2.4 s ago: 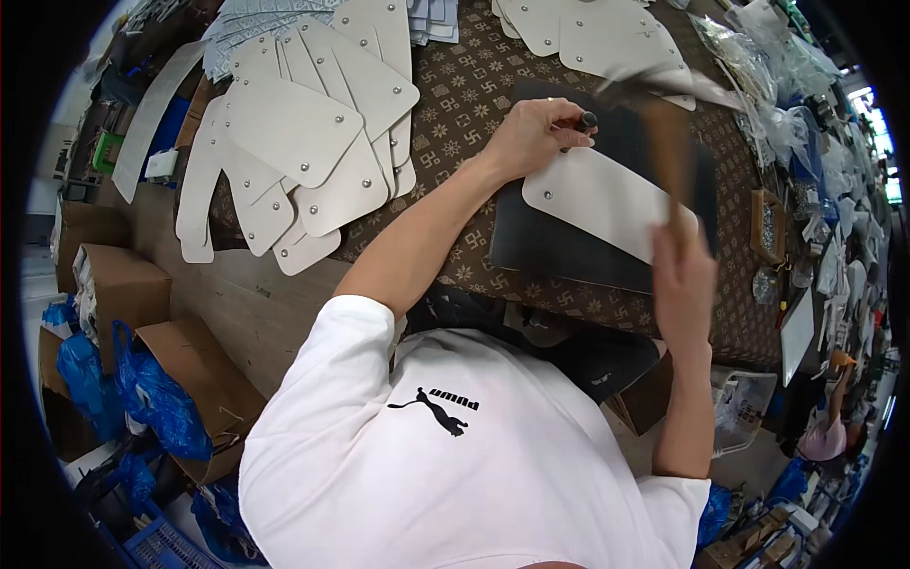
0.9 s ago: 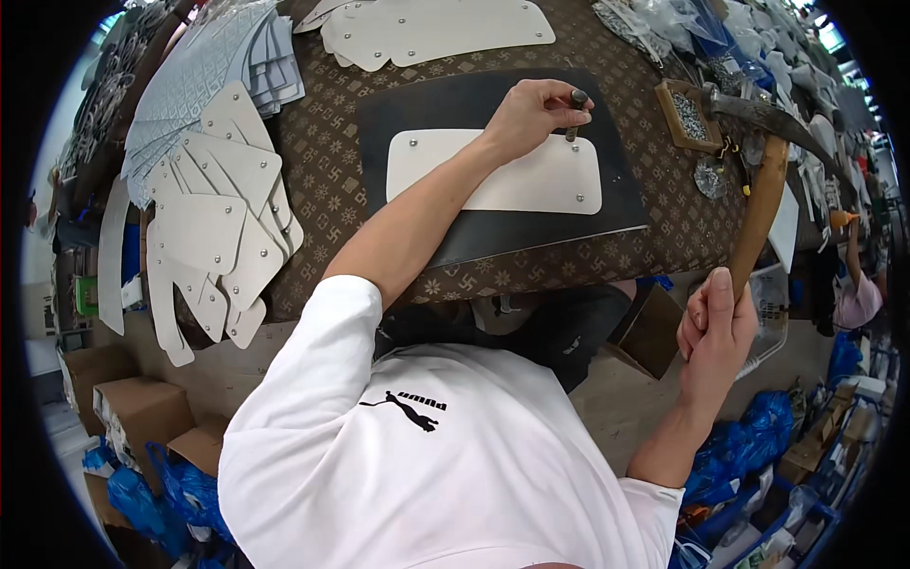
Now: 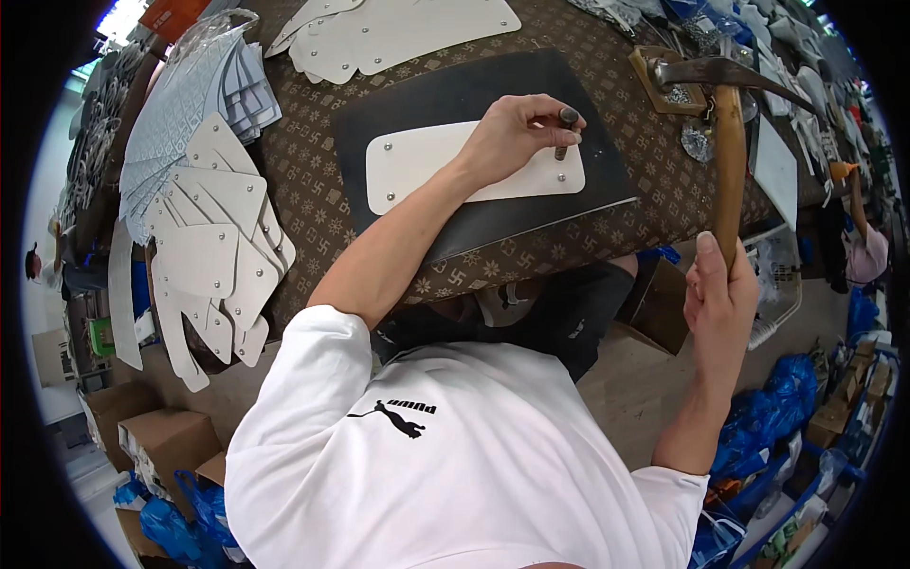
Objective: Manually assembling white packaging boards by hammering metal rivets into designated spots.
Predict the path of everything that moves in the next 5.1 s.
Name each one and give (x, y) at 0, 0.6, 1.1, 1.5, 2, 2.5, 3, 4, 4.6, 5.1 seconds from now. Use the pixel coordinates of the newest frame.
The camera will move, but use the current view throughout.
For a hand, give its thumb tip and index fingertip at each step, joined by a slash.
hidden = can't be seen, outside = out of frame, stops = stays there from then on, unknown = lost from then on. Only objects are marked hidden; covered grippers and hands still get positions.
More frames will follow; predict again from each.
wooden-handled hammer: (729, 156) (652, 195) (671, 124) (671, 127) (673, 128) (676, 132) (678, 120) (683, 152) (573, 115) (508, 129)
metal rivet punch: (564, 129) (573, 158) (495, 140) (437, 132) (377, 127) (226, 95) (279, 91) (408, 102) (402, 139) (403, 134)
white riveted board: (469, 165) (469, 165) (473, 162) (472, 162) (469, 151) (366, 0) stops
white riveted board: (195, 259) (195, 259) (195, 259) (195, 259) (195, 259) (195, 259) (201, 255) (486, 162) stops
left hand: (573, 136)/(577, 130) (580, 171)/(578, 165) (403, 161)/(390, 119) (391, 174)/(385, 125) (390, 155)/(379, 129) (241, 90)/(228, 89) (207, 259)/(190, 290) (420, 115)/(411, 104) (414, 149)/(412, 137) (419, 155)/(416, 142)
right hand: (703, 230)/(697, 257) (655, 256)/(659, 278) (646, 158)/(640, 181) (643, 155)/(634, 174) (645, 156)/(634, 176) (646, 156)/(638, 172) (651, 146)/(646, 152) (659, 178)/(652, 200) (586, 192)/(581, 226) (528, 206)/(548, 234)

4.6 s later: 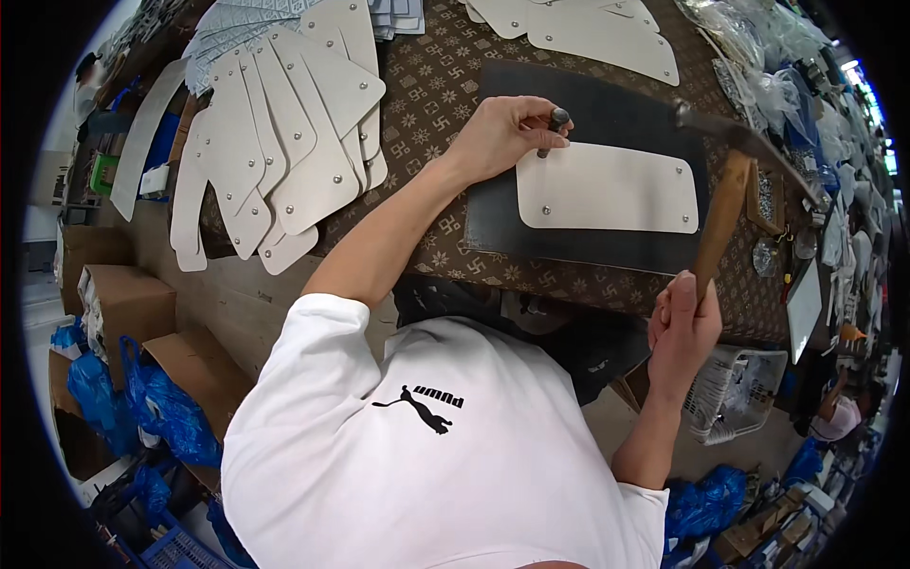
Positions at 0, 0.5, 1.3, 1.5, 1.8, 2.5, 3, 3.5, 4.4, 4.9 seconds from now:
wooden-handled hammer: (725, 206) (672, 183) (643, 241) (760, 278) (788, 315) (748, 220) (809, 303) (760, 275) (765, 250) (774, 243)
metal rivet punch: (555, 125) (561, 123) (565, 189) (597, 161) (689, 148) (696, 162) (698, 204) (697, 196) (547, 57) (253, 99)
white riveted board: (607, 189) (607, 189) (607, 189) (607, 189) (607, 189) (607, 189) (607, 189) (607, 189) (597, 92) (600, 22)
left hand: (562, 141)/(564, 130) (567, 151)/(568, 136) (562, 203)/(570, 192) (611, 176)/(613, 167) (695, 158)/(694, 153) (693, 168)/(693, 160) (700, 213)/(701, 208) (700, 210)/(696, 202) (557, 87)/(547, 50) (274, 92)/(258, 98)
right hand: (706, 269)/(684, 292) (656, 255)/(658, 285) (645, 323)/(644, 339) (708, 338)/(694, 355) (746, 355)/(725, 374) (739, 261)/(733, 280) (776, 345)/(758, 359) (733, 320)/(723, 341) (737, 255)/(721, 263) (743, 247)/(731, 247)

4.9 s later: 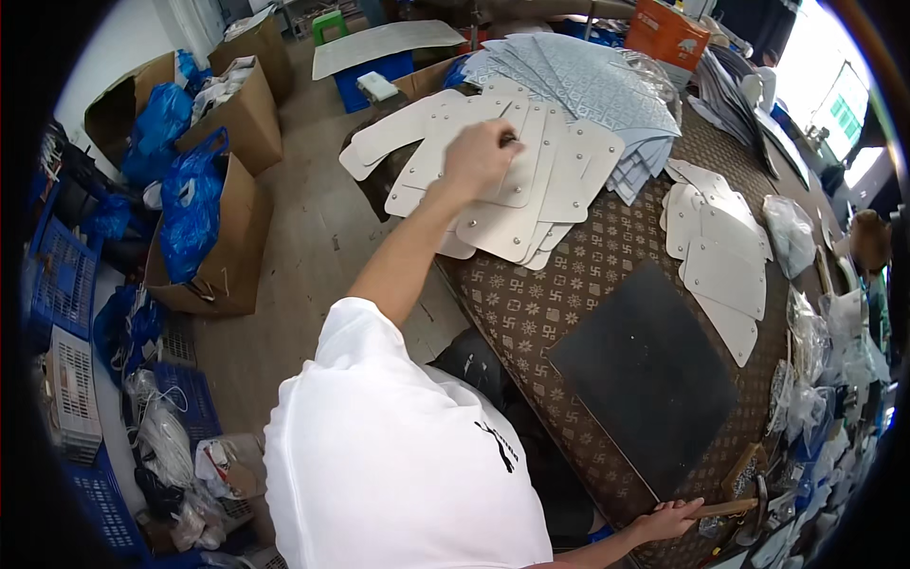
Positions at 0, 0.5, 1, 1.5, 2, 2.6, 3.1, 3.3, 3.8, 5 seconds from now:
wooden-handled hammer: (728, 508) (724, 497) (721, 502) (721, 505) (730, 517) (822, 508) (706, 424) (704, 495) (673, 479) (708, 545)
metal rivet punch: (508, 138) (400, 151) (519, 147) (673, 241) (663, 292) (661, 330) (655, 325) (654, 319) (639, 335) (713, 396)
white riveted board: hidden (443, 144) (563, 194) (682, 323) (644, 399) stops
left hand: (525, 150)/(509, 140) (421, 170)/(408, 167) (520, 165)/(511, 154) (667, 266)/(665, 248) (669, 306)/(670, 304) (655, 341)/(660, 334) (653, 339)/(659, 334) (653, 333)/(659, 330) (637, 346)/(644, 345) (709, 408)/(712, 405)
right hand: (703, 499)/(693, 497) (700, 497)/(685, 496) (696, 498)/(682, 498) (695, 498)/(680, 499) (693, 516)/(672, 521) (769, 499)/(746, 496) (665, 456)/(648, 471) (653, 489)/(638, 498) (639, 488)/(623, 496) (672, 546)/(656, 550)

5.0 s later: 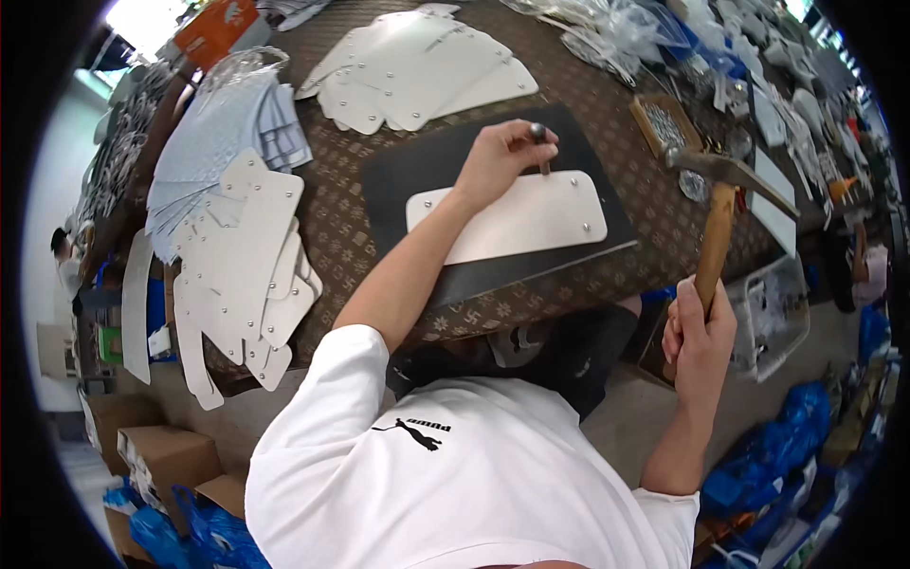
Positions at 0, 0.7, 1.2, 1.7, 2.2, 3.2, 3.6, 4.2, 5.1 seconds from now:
wooden-handled hammer: (715, 235) (846, 243) (727, 223) (659, 250) (684, 193) (692, 193) (672, 195) (687, 199) (593, 126)
metal rivet punch: (542, 145) (579, 166) (596, 202) (598, 215) (418, 184) (221, 247) (234, 295) (376, 186) (430, 178)
white riveted board: (509, 218) (509, 218) (509, 218) (509, 218) (509, 218) (449, 75) stops
white riveted board: (259, 253) (259, 253) (259, 253) (259, 253) (259, 253) (259, 253) (264, 249) (469, 200) (508, 213)
left hand: (553, 155)/(552, 149) (587, 178)/(588, 172) (603, 207)/(606, 201) (602, 217)/(599, 212) (446, 234)/(437, 184) (240, 244)/(220, 245) (260, 296)/(233, 296) (396, 193)/(382, 193) (439, 188)/(439, 177)
right hand: (686, 280)/(679, 296) (742, 205)/(729, 222) (701, 266)/(696, 282) (650, 287)/(657, 299) (658, 210)/(655, 225) (658, 203)/(652, 213) (644, 207)/(637, 214) (657, 215)/(647, 229) (592, 214)/(582, 228)

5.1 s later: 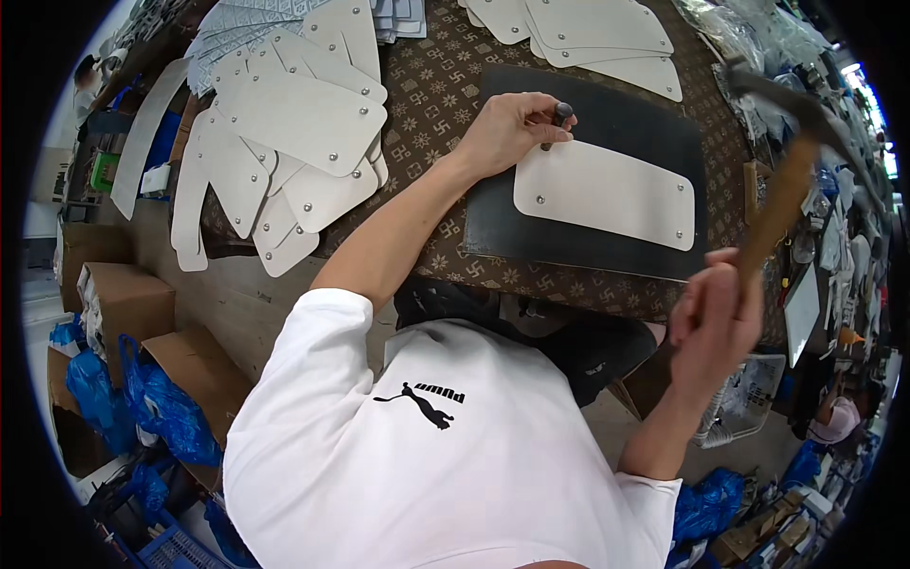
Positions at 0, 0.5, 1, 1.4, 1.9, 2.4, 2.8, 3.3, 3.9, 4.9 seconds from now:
wooden-handled hammer: (779, 199) (707, 194) (854, 436) (773, 263) (784, 288) (762, 246) (828, 317) (765, 282) (749, 246) (753, 250)
metal rivet punch: (557, 119) (559, 127) (562, 175) (618, 143) (694, 168) (696, 175) (694, 222) (693, 208) (533, 126) (276, 119)
white riveted board: (604, 193) (604, 193) (604, 193) (604, 193) (604, 193) (604, 193) (604, 193) (604, 193) (598, 182) (612, 41)
left hand: (563, 134)/(567, 124) (564, 141)/(568, 131) (560, 191)/(566, 182) (626, 160)/(631, 152) (699, 179)/(699, 170) (695, 188)/(695, 180) (697, 236)/(699, 229) (696, 219)/(692, 215) (538, 154)/(535, 117) (308, 121)/(244, 125)
right hand: (740, 268)/(717, 270) (671, 265)/(662, 284) (793, 374)/(764, 370) (730, 312)/(713, 336) (764, 326)/(745, 346) (739, 290)/(730, 311) (797, 359)/(774, 373) (732, 325)/(719, 347) (723, 256)/(710, 269) (726, 256)/(713, 266)

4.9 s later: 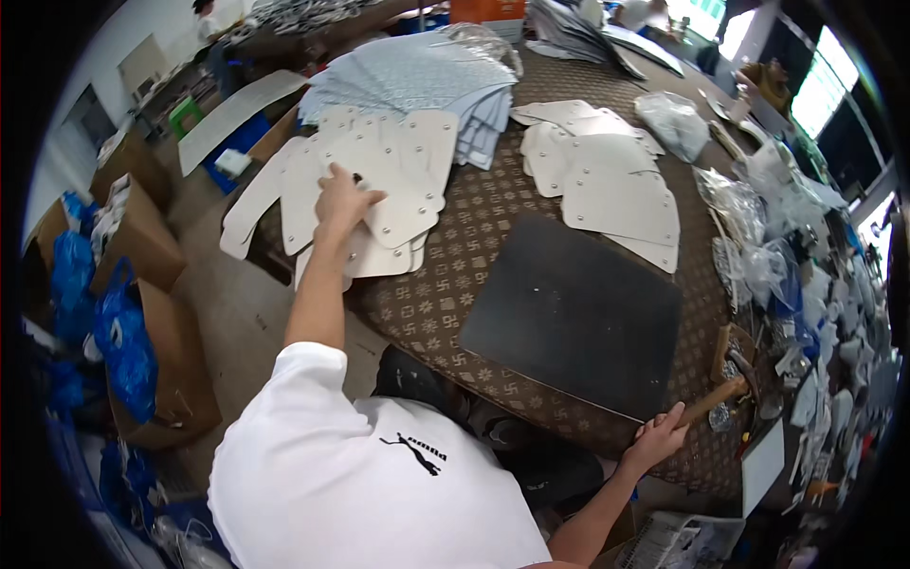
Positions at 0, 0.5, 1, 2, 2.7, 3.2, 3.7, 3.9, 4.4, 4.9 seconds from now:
wooden-handled hammer: (711, 400) (710, 402) (717, 433) (626, 330) (587, 369) (709, 437) (693, 379) (686, 358) (798, 436) (698, 415)
metal rivet punch: (357, 179) (507, 199) (556, 222) (540, 272) (532, 325) (657, 305) (656, 312) (656, 314) (650, 349) (651, 344)
white riveted board: (384, 195) (551, 242) (577, 330) stops
left hand: (379, 194)/(331, 169) (517, 223)/(514, 211) (566, 237)/(568, 232) (540, 292)/(546, 283) (525, 330)/(537, 325) (657, 315)/(659, 311) (657, 323)/(658, 317) (654, 324)/(657, 319) (649, 361)/(653, 359) (649, 352)/(651, 348)
right hand: (684, 404)/(670, 412) (683, 406)/(670, 416) (680, 440)/(662, 457) (591, 385)/(587, 407) (574, 427)/(575, 444) (664, 469)/(643, 488) (785, 444)/(755, 451) (665, 399)/(656, 421) (748, 476)/(718, 487) (665, 444)/(650, 465)

